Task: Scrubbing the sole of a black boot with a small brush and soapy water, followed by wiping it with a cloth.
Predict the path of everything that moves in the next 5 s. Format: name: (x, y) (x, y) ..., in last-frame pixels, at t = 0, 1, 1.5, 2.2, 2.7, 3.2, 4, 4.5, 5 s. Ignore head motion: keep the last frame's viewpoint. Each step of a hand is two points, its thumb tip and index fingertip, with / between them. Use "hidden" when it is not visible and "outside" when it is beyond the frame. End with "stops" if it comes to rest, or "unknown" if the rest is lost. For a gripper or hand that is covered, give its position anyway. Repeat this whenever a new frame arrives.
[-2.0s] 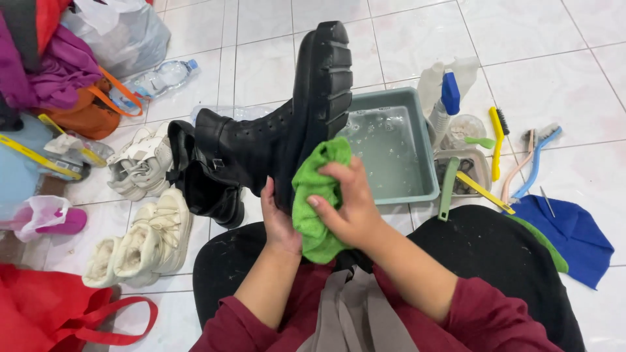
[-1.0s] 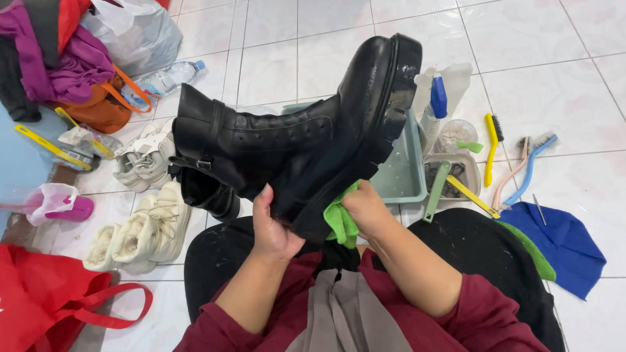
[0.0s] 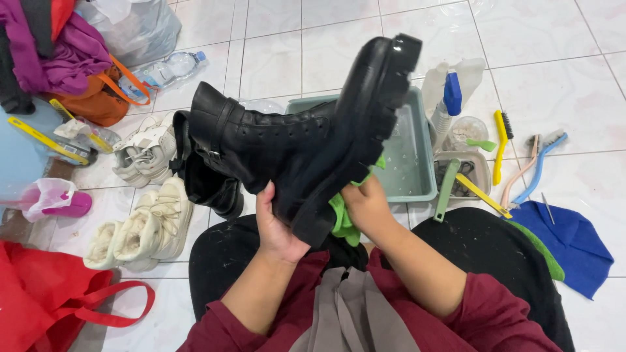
black lace-up boot: (313, 147) (337, 155) (303, 149) (341, 184) (330, 179) (333, 184) (336, 189) (323, 240) (315, 227)
green microfiber cloth: (343, 217) (389, 186) (452, 125) (437, 105) (423, 114) (431, 121) (418, 147) (330, 186) (336, 252)
left hand: (271, 181)/(302, 173) (310, 206)/(302, 189) (277, 181)/(276, 165) (306, 201)/(303, 181) (288, 190)/(292, 182) (300, 187)/(320, 191) (303, 193)/(331, 199) (292, 197)/(318, 194) (277, 200)/(309, 196)
right hand: (349, 174)/(340, 168) (354, 197)/(346, 189) (377, 165)/(369, 158) (425, 130)/(418, 123) (403, 140)/(396, 133) (387, 157)/(382, 150) (387, 165)/(383, 156) (344, 183)/(335, 170) (358, 266)/(342, 258)

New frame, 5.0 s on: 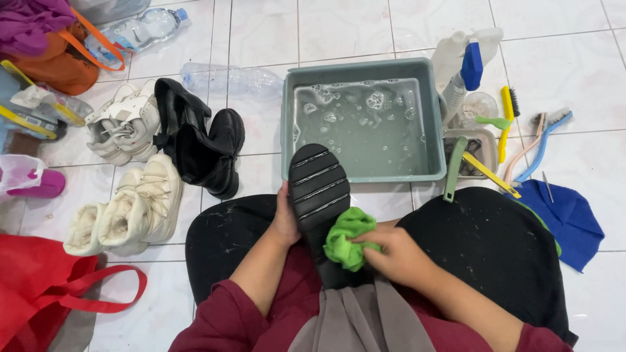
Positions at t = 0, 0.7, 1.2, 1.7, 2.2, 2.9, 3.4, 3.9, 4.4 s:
black lace-up boot: (323, 210) (343, 217) (360, 244) (367, 216) (368, 227) (378, 227) (353, 284) (328, 207) (336, 213)
green microfiber cloth: (347, 238) (393, 174) (386, 184) (438, 176) (402, 179) (425, 172) (362, 204) (378, 245) (404, 207)
left hand: (283, 182)/(316, 178) (317, 191)/(328, 159) (369, 205)/(360, 172) (348, 196)/(353, 153) (367, 255)/(366, 157) (379, 263)/(380, 160) (328, 200)/(351, 166) (290, 198)/(322, 184) (317, 197)/(322, 169)
right hand: (371, 252)/(354, 244) (339, 198)/(342, 157) (373, 187)/(405, 139) (378, 186)/(396, 146) (431, 167)/(418, 142) (458, 155)/(433, 149) (341, 239)/(330, 232) (414, 204)/(411, 224) (443, 197)/(423, 179)

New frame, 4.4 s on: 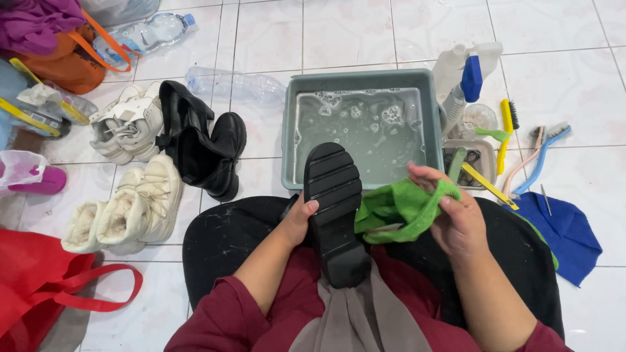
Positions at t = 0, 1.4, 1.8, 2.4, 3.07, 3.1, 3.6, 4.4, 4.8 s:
green microfiber cloth: (403, 210) (351, 207) (338, 207) (381, 209) (336, 210) (336, 209) (345, 204) (351, 197) (342, 193)
right hand: (441, 201)/(422, 184) (344, 208)/(343, 198) (343, 206)/(343, 208) (395, 192)/(384, 185) (334, 206)/(333, 203) (335, 207)/(335, 203) (356, 200)/(345, 197) (351, 192)/(350, 190) (339, 192)/(337, 189)

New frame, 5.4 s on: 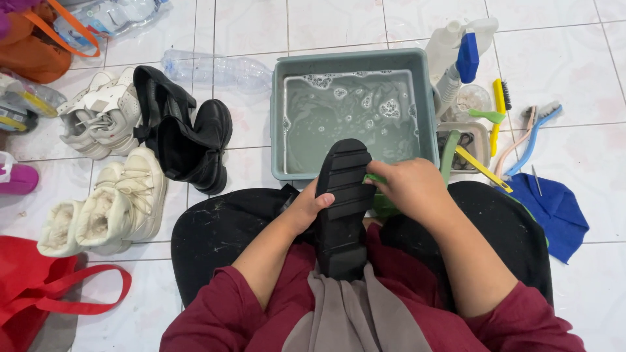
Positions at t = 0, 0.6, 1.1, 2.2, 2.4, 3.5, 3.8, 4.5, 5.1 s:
green microfiber cloth: (381, 198) (347, 190) (351, 186) (346, 176) (349, 175) (343, 177) (328, 174) (338, 174) (360, 177)
right hand: (380, 178)/(372, 169) (343, 192)/(340, 185) (355, 188)/(359, 183) (344, 178)/(334, 170) (342, 179)/(335, 172) (335, 176)/(328, 169) (335, 174)/(330, 168) (332, 171)/(326, 165) (334, 173)/(331, 167)

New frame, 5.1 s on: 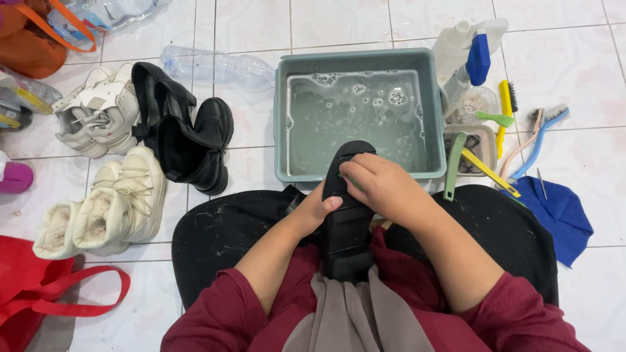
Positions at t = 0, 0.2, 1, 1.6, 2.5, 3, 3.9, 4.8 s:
black lace-up boot: (348, 213) (350, 211) (357, 214) (356, 211) (359, 215) (353, 209) (319, 193) (332, 194)
green microfiber cloth: (373, 180) (379, 181) (380, 163) (404, 188) (378, 167) (409, 193) (418, 203) (373, 200)
left hand: (340, 194)/(345, 167) (340, 195)/(345, 168) (352, 202)/(355, 167) (348, 206)/(353, 168) (360, 207)/(366, 174) (342, 203)/(351, 171) (279, 165)/(308, 158) (299, 165)/(323, 162)
right hand: (347, 175)/(344, 169) (369, 173)/(368, 166) (369, 164)/(368, 158) (406, 160)/(406, 153) (369, 165)/(369, 160) (417, 177)/(418, 170) (472, 171)/(479, 174) (376, 196)/(368, 197)

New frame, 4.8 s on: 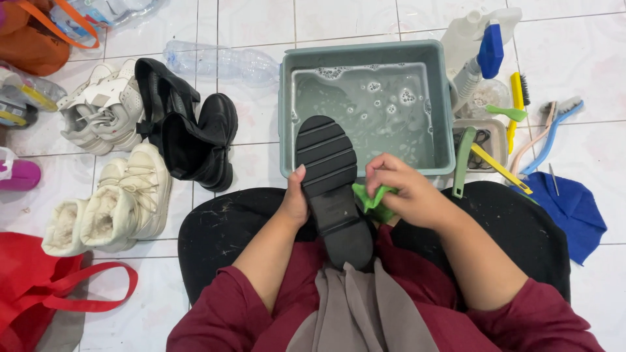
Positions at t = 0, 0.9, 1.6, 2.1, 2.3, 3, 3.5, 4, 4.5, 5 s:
black lace-up boot: (333, 193) (329, 187) (327, 185) (334, 183) (334, 180) (335, 193) (338, 193) (341, 200) (338, 190) (301, 167)
green microfiber cloth: (374, 199) (346, 192) (364, 180) (340, 198) (347, 191) (382, 193) (348, 210) (396, 227) (336, 234) (387, 201)
left hand: (298, 164)/(323, 160) (306, 171)/(313, 150) (289, 169)/(308, 151) (316, 174)/(312, 151) (316, 174)/(313, 149) (303, 173)/(323, 159) (312, 172)/(329, 157) (318, 182)/(332, 159) (315, 163)/(329, 161) (251, 150)/(280, 138)
right hand: (376, 196)/(368, 197) (335, 199)/(336, 173) (361, 178)/(352, 156) (332, 203)/(347, 155) (341, 191)/(345, 157) (379, 167)/(361, 144) (341, 219)/(353, 201) (403, 219)/(398, 207) (352, 228)/(333, 228) (398, 194)/(380, 191)

